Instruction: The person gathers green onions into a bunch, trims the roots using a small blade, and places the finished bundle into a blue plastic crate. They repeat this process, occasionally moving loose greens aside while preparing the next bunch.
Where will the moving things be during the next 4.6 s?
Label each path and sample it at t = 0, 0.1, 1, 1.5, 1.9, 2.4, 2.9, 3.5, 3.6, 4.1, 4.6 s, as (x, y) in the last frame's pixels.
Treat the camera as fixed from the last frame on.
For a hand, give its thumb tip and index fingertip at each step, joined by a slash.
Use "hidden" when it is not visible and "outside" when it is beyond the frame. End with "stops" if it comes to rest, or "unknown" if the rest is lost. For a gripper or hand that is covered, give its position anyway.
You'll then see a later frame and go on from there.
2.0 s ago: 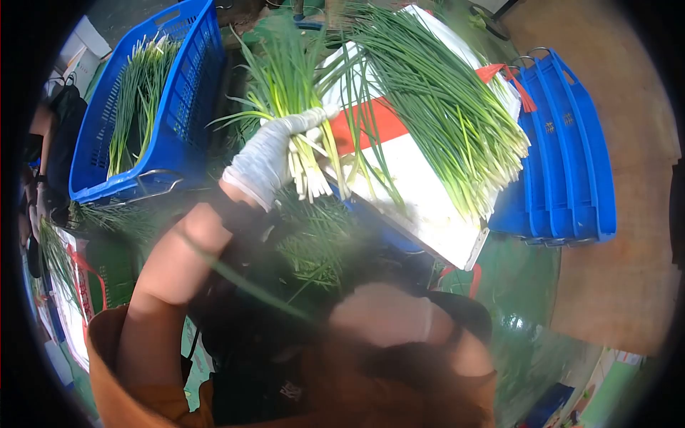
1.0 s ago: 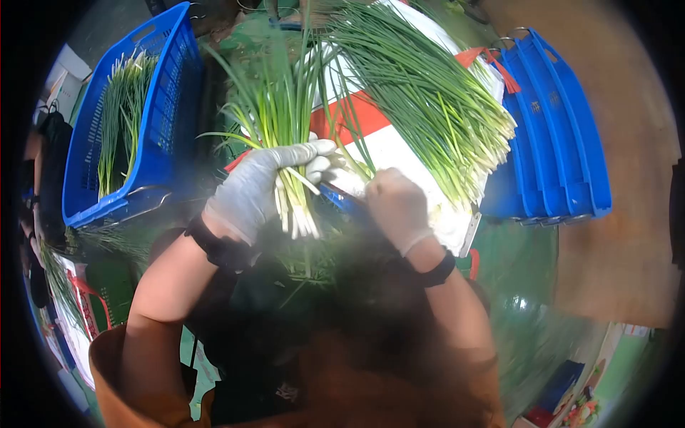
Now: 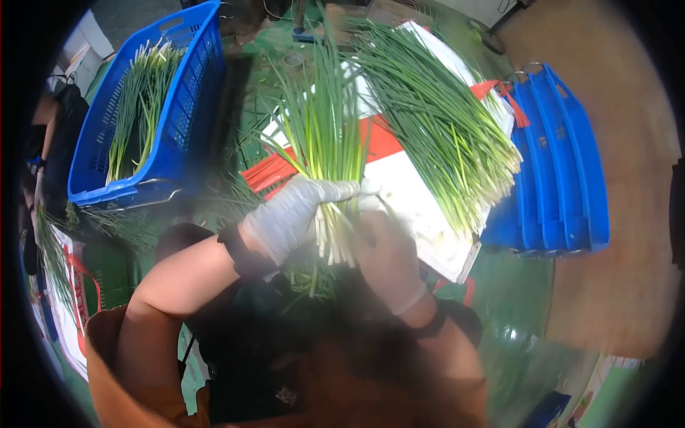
bunch of green onions: (330, 155) (325, 144) (314, 129) (322, 132) (359, 169) (404, 184) (392, 164) (403, 171) (403, 169) (393, 169) (410, 169)
left hand: (354, 184)/(370, 179) (353, 178)/(369, 174) (352, 167)/(372, 156) (357, 170)/(371, 158) (378, 214)/(401, 216) (385, 289)/(392, 251) (367, 181)/(372, 154) (349, 155)/(347, 157) (349, 157)/(350, 152) (360, 189)/(377, 164) (300, 95)/(268, 51)
right hand: (357, 231)/(368, 225) (356, 238)/(364, 233) (377, 220)/(379, 207) (355, 248)/(362, 247) (338, 269)/(344, 240) (373, 227)/(382, 208) (357, 238)/(369, 208) (376, 228)/(401, 185) (377, 228)/(405, 186) (371, 234)/(400, 190) (386, 228)/(397, 199)

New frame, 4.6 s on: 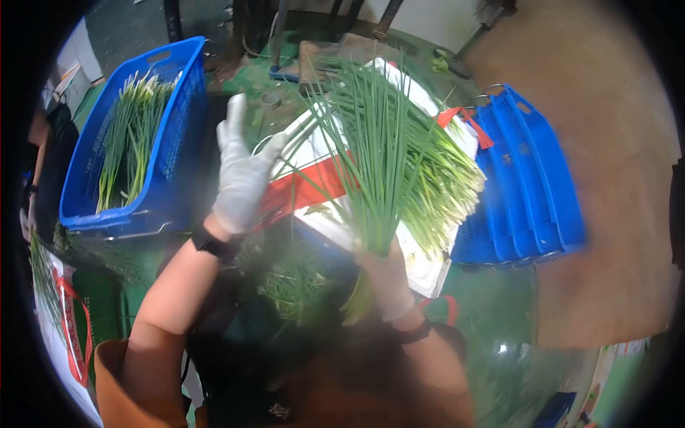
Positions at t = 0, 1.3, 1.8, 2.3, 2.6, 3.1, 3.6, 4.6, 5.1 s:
bunch of green onions: (377, 198) (137, 95) (116, 136) (137, 148) hidden hidden hidden hidden hidden
pile of green onions: (426, 163) (426, 163) (426, 163) (426, 163) (426, 163) (421, 141) (395, 175) (375, 172) (375, 172)
bunch of green onions: hidden hidden hidden hidden hidden hidden hidden (296, 224) (280, 225)
left hand: (280, 139)/(253, 100) (153, 78)/(158, 82) (124, 128)/(126, 125) (143, 99)/(130, 102) (290, 163)/(294, 116) (347, 271)/(373, 222) (337, 187)/(339, 188) (298, 216)/(306, 203) (295, 226)/(303, 230)
right hand: (359, 251)/(367, 225) (329, 268)/(349, 224) (317, 259)/(312, 233) (383, 196)/(395, 169) (463, 145)/(473, 146) (443, 173)/(461, 162) (350, 268)/(371, 231) (318, 262)/(323, 265) (328, 251)/(338, 251)

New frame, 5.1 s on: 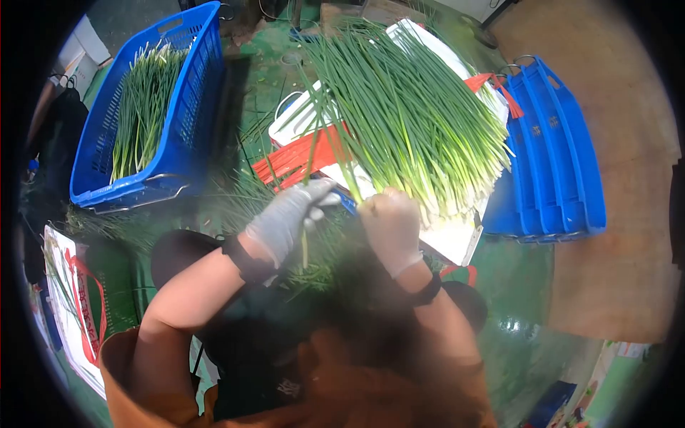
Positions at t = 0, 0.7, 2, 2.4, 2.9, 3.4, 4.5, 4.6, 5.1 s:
bunch of green onions: (308, 182) (303, 153) (329, 168) (307, 154) (329, 162) (329, 170) (239, 111) (229, 102) (320, 171)
left hand: (325, 183)/(333, 187) (308, 152)/(318, 162) (351, 166)/(363, 168) (325, 161)/(336, 160) (355, 177)/(362, 172) (355, 184)/(359, 187) (262, 107)/(267, 105) (258, 99)/(261, 98) (345, 192)/(351, 189)
right hand: (359, 211)/(370, 211) (354, 215)/(361, 206) (385, 221)/(391, 230) (405, 185)/(412, 188) (377, 212)/(388, 202) (367, 218)/(369, 215) (366, 280)/(368, 273) (383, 220)/(391, 218) (354, 220)/(360, 218)

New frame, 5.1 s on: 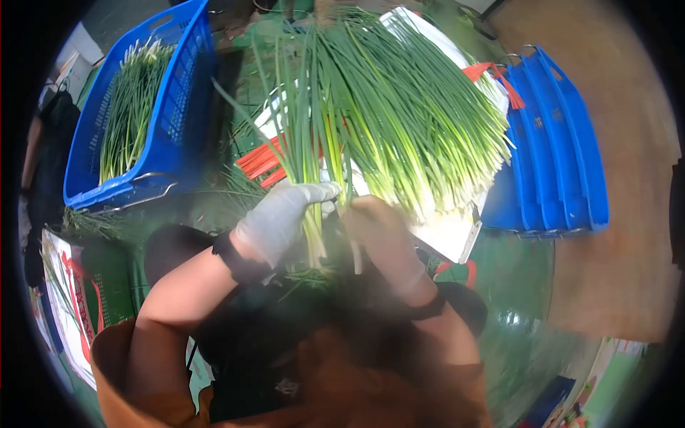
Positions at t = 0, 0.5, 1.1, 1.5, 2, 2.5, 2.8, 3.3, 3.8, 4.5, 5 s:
bunch of green onions: (305, 166) (204, 105) (285, 151) (306, 161) (235, 118) (299, 165) (296, 158) (272, 147) (239, 119) (211, 106) (294, 152)
left hand: (332, 187)/(338, 184) (234, 93)/(247, 91) (308, 162)/(318, 159) (332, 172)/(345, 165) (267, 119)/(268, 110) (329, 179)/(337, 178) (321, 169)/(322, 168) (302, 143)/(310, 145) (269, 120)/(288, 121) (242, 97)/(248, 92) (326, 168)/(331, 161)
right hand: (341, 217)/(349, 215) (351, 242)/(359, 235) (389, 196)/(399, 192) (357, 217)/(362, 219) (349, 240)/(355, 239) (352, 220)/(347, 232) (340, 221)/(343, 233) (380, 193)/(387, 201) (345, 270)/(352, 268) (335, 268)/(340, 267) (379, 203)/(384, 204)

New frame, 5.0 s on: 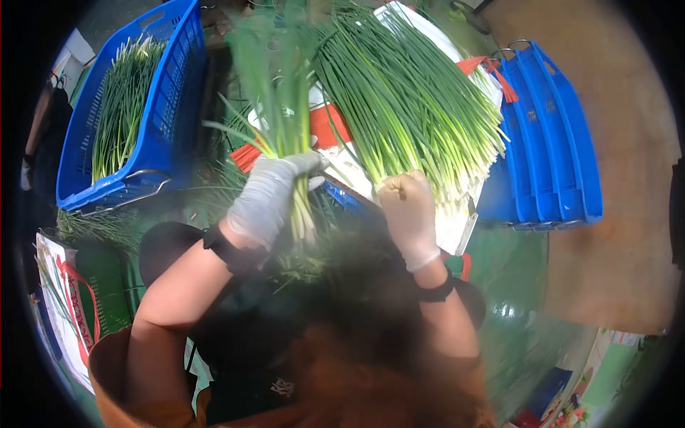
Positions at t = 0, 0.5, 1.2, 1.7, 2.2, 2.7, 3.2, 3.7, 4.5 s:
bunch of green onions: (289, 144) (304, 158) (301, 152) (300, 159) (306, 162) (313, 167) (292, 151) (240, 98) (292, 150)
left hand: (322, 161)/(327, 153) (331, 178)/(339, 166) (325, 169)/(334, 161) (326, 176)/(331, 171) (340, 188)/(343, 185) (341, 198)/(345, 187) (324, 177)/(326, 170) (288, 124)/(286, 97) (320, 164)/(329, 158)
right hand: (375, 195)/(381, 196) (385, 192)/(393, 195) (384, 191)/(388, 198) (359, 203)/(349, 216) (348, 214)/(356, 215) (336, 215)/(346, 212) (363, 200)/(363, 204) (448, 185)/(448, 174) (360, 249)/(364, 250)

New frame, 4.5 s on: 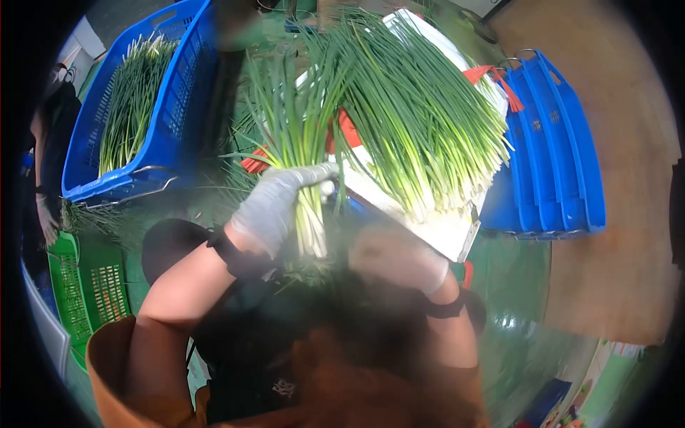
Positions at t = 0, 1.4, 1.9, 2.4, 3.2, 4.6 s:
bunch of green onions: (300, 152) (318, 158) (323, 172) (237, 104) (295, 143) (324, 165)
left hand: (327, 166)/(336, 161) (342, 176)/(351, 169) (346, 200)/(352, 181) (275, 109)/(274, 99) (331, 160)/(344, 152) (342, 190)/(349, 167)
right hand: (364, 252)/(367, 253) (342, 229)/(343, 230) (341, 224)/(344, 226) (381, 224)/(391, 227) (369, 219)/(394, 220) (347, 208)/(346, 216)

